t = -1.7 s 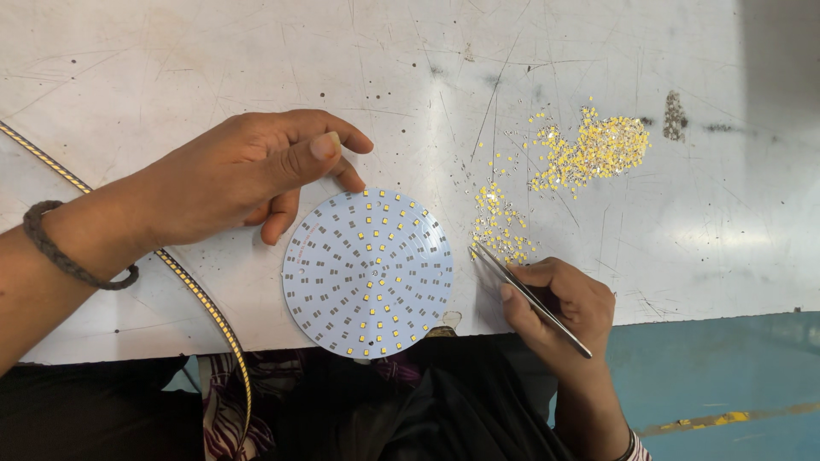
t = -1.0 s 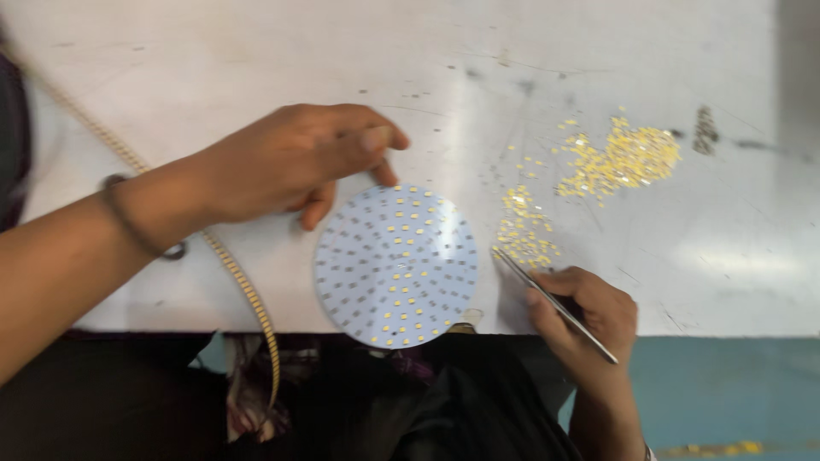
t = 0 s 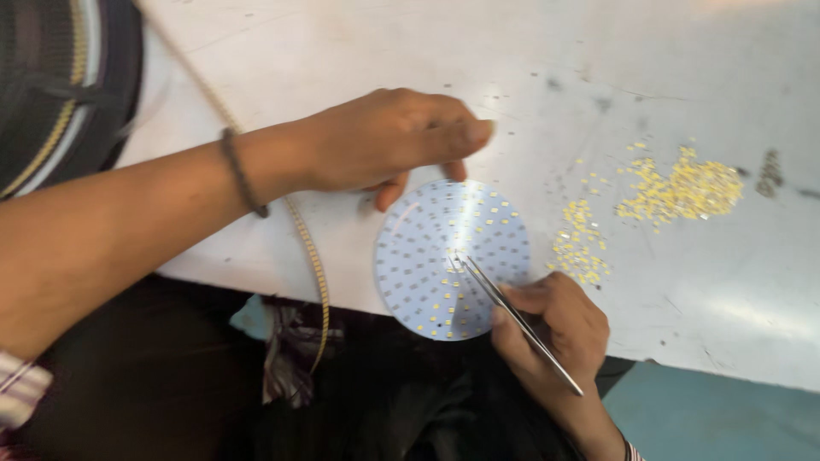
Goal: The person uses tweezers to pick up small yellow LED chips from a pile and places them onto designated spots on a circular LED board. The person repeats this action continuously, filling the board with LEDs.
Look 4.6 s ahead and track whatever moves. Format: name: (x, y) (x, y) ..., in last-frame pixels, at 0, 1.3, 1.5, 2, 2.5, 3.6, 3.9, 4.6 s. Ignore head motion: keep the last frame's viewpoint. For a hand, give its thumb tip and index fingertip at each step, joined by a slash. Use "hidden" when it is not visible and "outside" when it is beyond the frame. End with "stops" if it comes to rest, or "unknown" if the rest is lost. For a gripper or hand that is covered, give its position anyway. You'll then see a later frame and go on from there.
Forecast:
metal tweezers: (523, 325) (593, 341) (592, 334) (591, 332) (506, 317) (526, 317) (622, 339) (595, 327)
round white LED board: (452, 260) (452, 260) (452, 260) (452, 260) (451, 273) stops
yellow LED chip: hidden (535, 272) (535, 272) (537, 271) (439, 262) stops
left hand: (483, 135)/(463, 158) (487, 125)/(484, 147) (489, 125)/(483, 146) (485, 125)/(479, 146) (505, 153)/(467, 176) (492, 152)/(465, 166) (501, 148)/(487, 164) (495, 139)/(485, 163)
right hand: (499, 307)/(517, 300) (563, 320)/(581, 310) (564, 319)/(581, 308) (565, 316)/(580, 305) (479, 303)/(493, 290) (494, 306)/(507, 288) (593, 310)/(602, 309) (569, 307)/(587, 304)

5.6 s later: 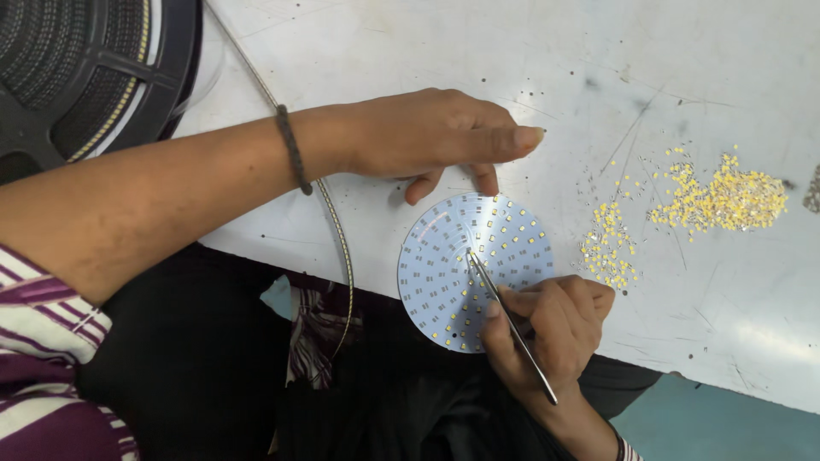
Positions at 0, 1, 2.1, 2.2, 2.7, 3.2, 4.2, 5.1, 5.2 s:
metal tweezers: (515, 329) (644, 351) (539, 316) (526, 317) (505, 313) (651, 324) (609, 295) (530, 302) (516, 296)
yellow LED chip: (469, 252) (503, 247) hidden hidden hidden hidden hidden hidden hidden
yellow LED chip: hidden hidden hidden hidden hidden hidden (560, 226) (476, 230) (467, 223)
left hand: (543, 139)/(504, 166) (551, 134)/(529, 157) (554, 137)/(507, 162) (549, 137)/(503, 165) (539, 145)/(497, 168) (549, 130)/(526, 152) (543, 135)/(521, 159) (553, 138)/(507, 165) (553, 139)/(509, 165)
right hand: (487, 301)/(507, 297) (625, 319)/(639, 323) (512, 294)/(529, 292) (500, 286)/(517, 285) (484, 285)/(504, 290) (634, 287)/(649, 291) (580, 272)/(605, 266) (507, 278)/(523, 272) (494, 273)/(510, 267)

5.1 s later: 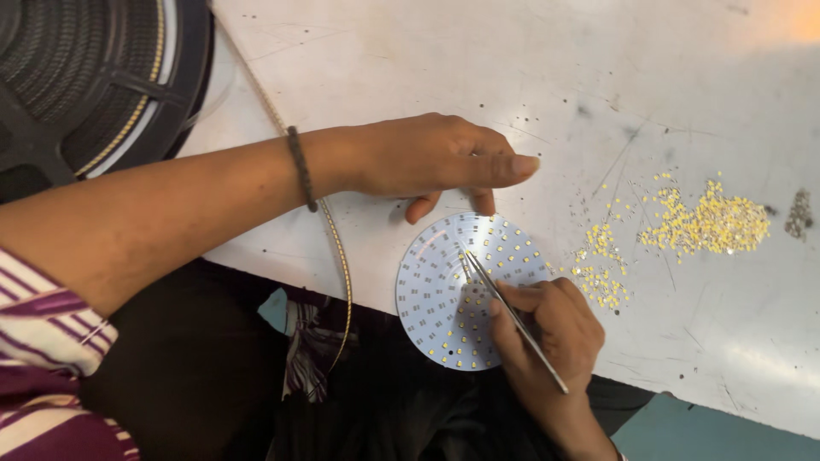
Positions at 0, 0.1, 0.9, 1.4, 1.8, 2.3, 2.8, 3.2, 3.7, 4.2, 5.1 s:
metal tweezers: (518, 323) (504, 317) (637, 341) (620, 336) (591, 344) (498, 321) (556, 341) (617, 351) (609, 338) (610, 336) (505, 311)
yellow LED chip: hidden hidden hidden (581, 264) (548, 264) (454, 249) (468, 247) (481, 246) hidden hidden hidden
yellow LED chip: hidden hidden hidden hidden hidden hidden hidden (561, 270) (561, 270) (561, 270) (459, 239)
left hand: (538, 171)/(494, 190) (537, 172)/(496, 191) (526, 165)/(508, 183) (508, 158)/(506, 181) (516, 161)/(489, 183) (523, 171)/(484, 194) (513, 173)/(485, 192) (516, 172)/(505, 185) (510, 171)/(500, 187) (506, 171)/(496, 187) (525, 182)/(484, 199)
right hand: (495, 299)/(511, 293) (482, 294)/(498, 288) (609, 309)/(624, 311) (600, 308)/(616, 308) (560, 307)/(576, 309) (473, 297)/(489, 294) (530, 313)/(547, 311) (593, 326)/(614, 322) (581, 317)/(602, 307) (581, 315)/(603, 306) (480, 286)/(497, 283)

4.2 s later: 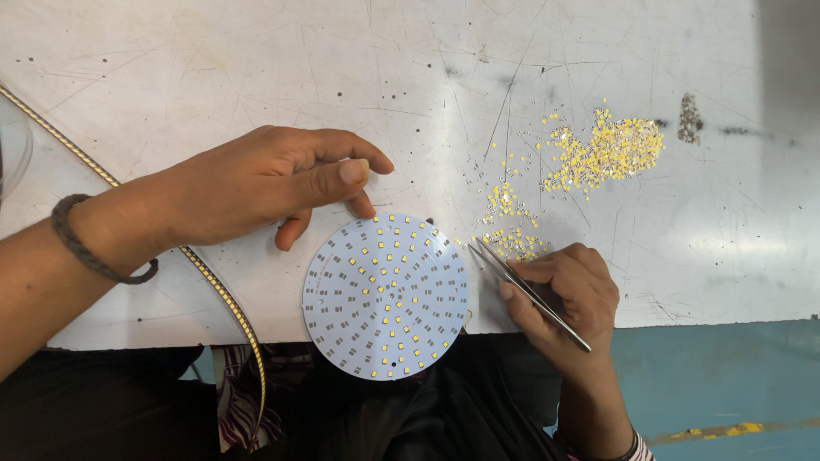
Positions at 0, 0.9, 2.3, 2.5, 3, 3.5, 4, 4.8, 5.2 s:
metal tweezers: (532, 296) (417, 305) (496, 306) (498, 310) (425, 316) (419, 310) (425, 307) (421, 308) (418, 309)
round white LED board: (386, 297) (381, 303) (376, 311) stops
yellow LED chip: (473, 241) (358, 242) hidden hidden hidden hidden hidden hidden hidden
yellow LED chip: hidden hidden hidden (439, 246) (357, 261) (352, 255) (359, 253) (354, 254) (350, 253)
left hand: (352, 170)/(377, 178) (357, 184)/(363, 196) (351, 184)/(359, 196) (355, 183)/(360, 194) (353, 193)/(356, 195) stops
right hand: (502, 282)/(520, 267) (388, 286)/(403, 279) (462, 281)/(481, 278) (470, 281)/(488, 283) (396, 302)/(408, 288) (391, 299)/(400, 282) stops

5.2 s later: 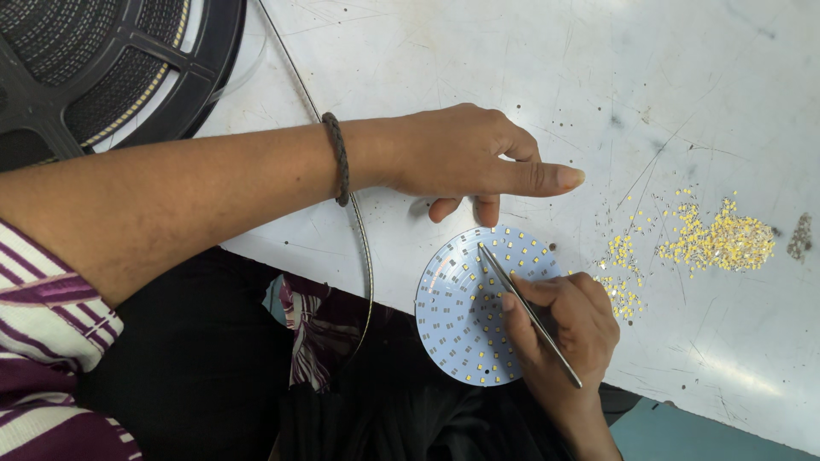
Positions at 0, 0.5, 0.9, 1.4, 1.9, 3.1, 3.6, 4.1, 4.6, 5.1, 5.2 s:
metal tweezers: (530, 316) (544, 327) (641, 360) (626, 342) (620, 341) (603, 315) (678, 292) (676, 292) (603, 306) (509, 301) (507, 301)
yellow LED chip: hidden hidden hidden hidden hidden hidden (650, 221) (650, 221) (556, 232) (459, 231) (456, 232)
left hand: (573, 191)/(511, 198) (564, 187)/(510, 199) (574, 179)/(535, 188) (562, 179)/(530, 188) (563, 177)/(530, 188) (564, 181)/(523, 192) (564, 183)/(528, 192) (556, 182)/(525, 188) (578, 177)/(533, 181) (568, 184)/(511, 189) (572, 182)/(513, 188)
right hand: (504, 293)/(521, 285) (522, 302)/(540, 297) (617, 321)/(634, 325) (596, 319)/(617, 312) (593, 318)/(614, 312) (579, 286)/(595, 283) (665, 265)/(677, 267) (659, 263)/(671, 263) (574, 273)/(589, 273) (481, 274)/(501, 274) (478, 275)/(497, 273)

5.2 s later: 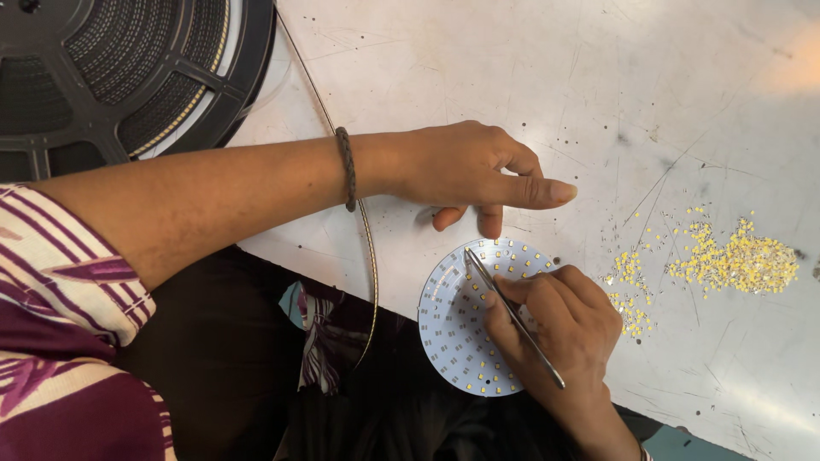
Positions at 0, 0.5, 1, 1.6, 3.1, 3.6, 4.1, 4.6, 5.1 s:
metal tweezers: (516, 319) (740, 291) (721, 285) (723, 284) (527, 325) (527, 326) (681, 377) (671, 371) (663, 365)
yellow LED chip: hidden hidden (671, 220) (671, 219) (474, 257) hidden hidden hidden hidden
left hand: (575, 204)/(523, 209) (585, 197)/(556, 206) (592, 204)/(556, 209) (585, 203)/(553, 211) (583, 199)/(525, 206) (571, 202)/(526, 207) (575, 198)/(546, 203) (569, 194)/(541, 202) (565, 198)/(541, 203)
right hand: (489, 292)/(507, 291) (706, 261)/(720, 266) (693, 260)/(709, 258) (691, 261)/(707, 258) (499, 301)/(518, 299) (510, 304)/(530, 299) (660, 344)/(672, 351) (639, 338)/(661, 344) (633, 337)/(657, 339)

